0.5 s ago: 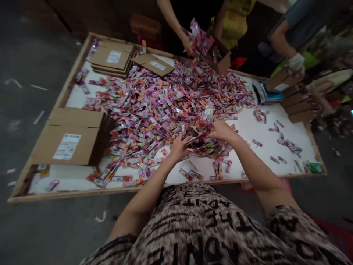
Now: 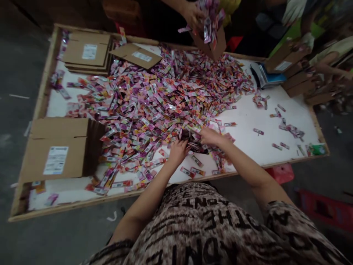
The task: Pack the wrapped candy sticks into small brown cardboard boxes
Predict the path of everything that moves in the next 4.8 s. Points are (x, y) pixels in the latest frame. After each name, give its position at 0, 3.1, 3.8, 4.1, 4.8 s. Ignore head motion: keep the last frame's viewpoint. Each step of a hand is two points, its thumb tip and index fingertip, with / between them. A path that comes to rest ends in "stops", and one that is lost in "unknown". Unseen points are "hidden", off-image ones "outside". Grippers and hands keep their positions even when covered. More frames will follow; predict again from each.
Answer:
small brown cardboard box: hidden (167, 141) (198, 149) (191, 157) (187, 159)
small brown cardboard box: hidden (179, 156) (171, 154) stops
right hand: (200, 140)/(199, 137) (190, 134)/(195, 125) (223, 135)/(222, 136) (214, 138)/(214, 138) (194, 156)/(197, 147)

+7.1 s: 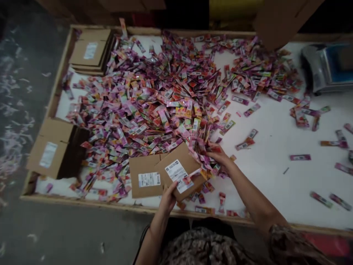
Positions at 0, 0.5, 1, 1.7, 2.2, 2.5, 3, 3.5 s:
small brown cardboard box: (182, 172) (194, 169) (205, 167) (200, 166) (298, 153) (299, 145) (301, 118) (301, 118)
small brown cardboard box: (148, 175) (148, 175) (148, 175) (148, 175) (164, 176) (161, 177) (139, 182) (153, 190)

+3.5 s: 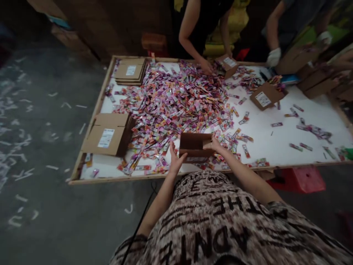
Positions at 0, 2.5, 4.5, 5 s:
small brown cardboard box: (196, 146) (195, 133) (184, 123) (186, 117)
left hand: (189, 152)/(181, 143) (192, 140)/(190, 142) (185, 131)/(183, 122) (189, 131)/(181, 120)
right hand: (202, 149)/(204, 138) (211, 120)/(211, 121) (194, 138)/(190, 134) unknown

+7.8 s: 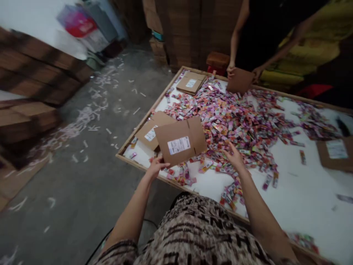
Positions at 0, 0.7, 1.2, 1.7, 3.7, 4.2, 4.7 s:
small brown cardboard box: (180, 141) (215, 162) (232, 172) (225, 181) (236, 155) (239, 161) (232, 162)
small brown cardboard box: (194, 138) (192, 145) stops
left hand: (171, 164)/(168, 158) (192, 165)/(190, 160) (205, 166)/(203, 154) (208, 196)/(213, 187) (223, 165)/(215, 162) (230, 170)/(223, 166) (225, 171)/(224, 151)
right hand: (222, 150)/(226, 142) (240, 152)/(234, 154) (241, 174)/(246, 165) (229, 181)/(229, 176) (241, 138)/(242, 138) unknown

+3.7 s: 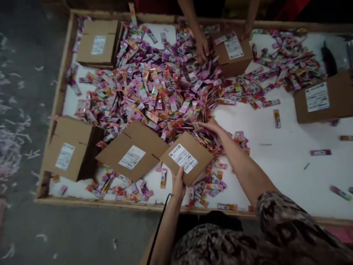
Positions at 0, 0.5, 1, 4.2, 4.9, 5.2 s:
small brown cardboard box: (186, 158) (189, 168) (171, 180) (301, 172) (323, 115) (323, 115)
small brown cardboard box: (132, 151) (132, 151) (132, 151) (174, 176) (161, 183) (170, 183)
left hand: (179, 168)/(173, 163) (186, 176)/(184, 165) (162, 199)/(160, 166) (160, 193)/(158, 185) (145, 198)/(144, 194) (152, 208)/(147, 183)

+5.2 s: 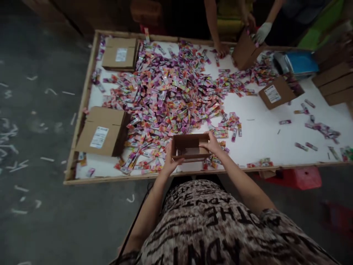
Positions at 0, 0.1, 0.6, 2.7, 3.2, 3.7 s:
small brown cardboard box: (191, 146) (192, 151) (193, 160) (192, 133) stops
left hand: (184, 156)/(176, 143) (185, 165)/(180, 149) (187, 168)/(185, 167) (191, 137)/(190, 138) (181, 139)/(175, 123) (190, 136)/(190, 135)
right hand: (200, 144)/(203, 135) (202, 143)/(204, 140) (201, 154)/(200, 155) (200, 121)/(196, 116) (201, 125)/(200, 112) (191, 136)/(191, 130)

